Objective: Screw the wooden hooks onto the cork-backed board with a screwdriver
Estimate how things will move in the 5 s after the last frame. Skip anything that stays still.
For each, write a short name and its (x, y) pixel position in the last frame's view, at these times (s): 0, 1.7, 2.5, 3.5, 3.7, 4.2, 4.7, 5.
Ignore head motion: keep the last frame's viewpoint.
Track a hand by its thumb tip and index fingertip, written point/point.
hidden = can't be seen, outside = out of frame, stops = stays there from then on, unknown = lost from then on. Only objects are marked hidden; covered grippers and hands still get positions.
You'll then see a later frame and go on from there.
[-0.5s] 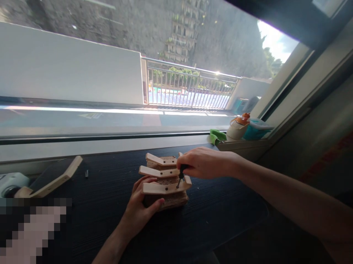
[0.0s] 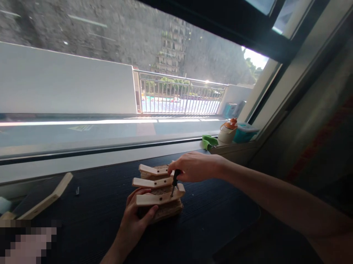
small black-handled screwdriver: (175, 181) (169, 164) (171, 162) (172, 163) (172, 164) (172, 164) (172, 163) (170, 162)
right hand: (178, 177)/(171, 177) (167, 162)/(159, 158) (171, 158)/(165, 155) (168, 157)/(167, 155) (168, 158)/(164, 157) (168, 158)/(167, 157) (168, 156)/(169, 156) (166, 160)/(163, 160)

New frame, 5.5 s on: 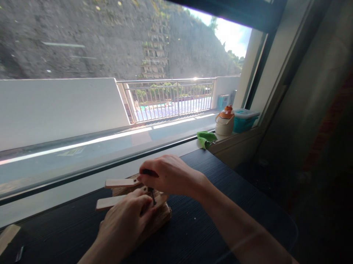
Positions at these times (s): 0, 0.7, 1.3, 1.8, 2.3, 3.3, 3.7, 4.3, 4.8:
right hand: (140, 179)/(142, 178) (142, 183)/(138, 177) (146, 177)/(147, 176) (146, 175)/(150, 172) (141, 182)/(142, 180) (143, 179)/(147, 177) (140, 184)/(142, 182) (144, 181)/(140, 178) (143, 183)/(148, 180)

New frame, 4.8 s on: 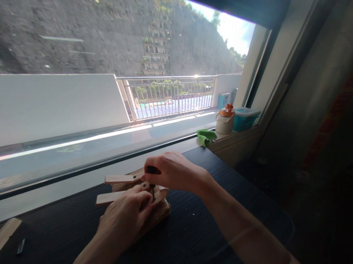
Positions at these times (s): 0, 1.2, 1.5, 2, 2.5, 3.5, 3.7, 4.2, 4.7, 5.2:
right hand: (143, 179)/(147, 176) (144, 176)/(149, 175) (146, 173)/(150, 172) (147, 178)/(151, 175) (144, 177)/(142, 176) (144, 174)/(150, 173) (142, 182)/(142, 179) (142, 179)/(151, 175) (143, 185)/(140, 183) (142, 182)/(141, 176)

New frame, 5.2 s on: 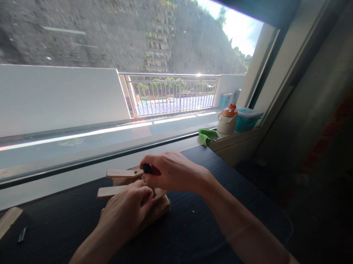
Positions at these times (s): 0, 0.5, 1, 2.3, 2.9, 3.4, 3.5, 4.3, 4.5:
right hand: (144, 177)/(143, 171) (143, 172)/(152, 167) (144, 178)/(147, 176) (142, 181)/(141, 176) (146, 170)/(150, 166) (146, 174)/(151, 171) (146, 173)/(153, 170) (145, 172)/(154, 170) (147, 171)/(148, 170)

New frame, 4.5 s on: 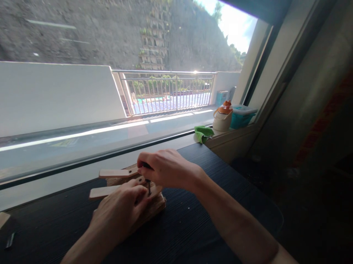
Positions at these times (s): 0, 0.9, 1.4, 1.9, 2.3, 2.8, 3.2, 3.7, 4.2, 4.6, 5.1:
left hand: (150, 195)/(143, 208) (55, 253)/(53, 220) outside (141, 207)/(137, 199) (145, 195)/(143, 202) (144, 197)/(140, 204) (145, 197)/(140, 204) (143, 197)/(139, 206) (146, 196)/(142, 201) (144, 195)/(142, 201) (144, 197)/(139, 206)
right hand: (140, 170)/(142, 169) (135, 173)/(144, 174) (137, 173)/(145, 175) (140, 171)/(147, 174) (138, 169)/(148, 172) (133, 178)/(141, 173) (135, 176)/(136, 173) (136, 169)/(145, 168) (136, 173)/(145, 176) (134, 179)/(136, 175) (136, 173)/(146, 169)

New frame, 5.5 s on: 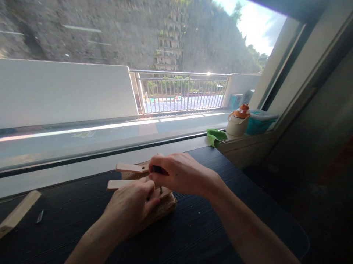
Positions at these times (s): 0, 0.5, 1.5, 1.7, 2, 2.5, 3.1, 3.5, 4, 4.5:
right hand: (152, 177)/(152, 173) (150, 174)/(154, 171) (154, 176)/(158, 177) (152, 168)/(162, 170) (156, 163)/(157, 165) (155, 167)/(160, 167) (153, 171)/(153, 170) (151, 172)/(150, 172) (157, 166)/(161, 167) (153, 171)/(151, 172)

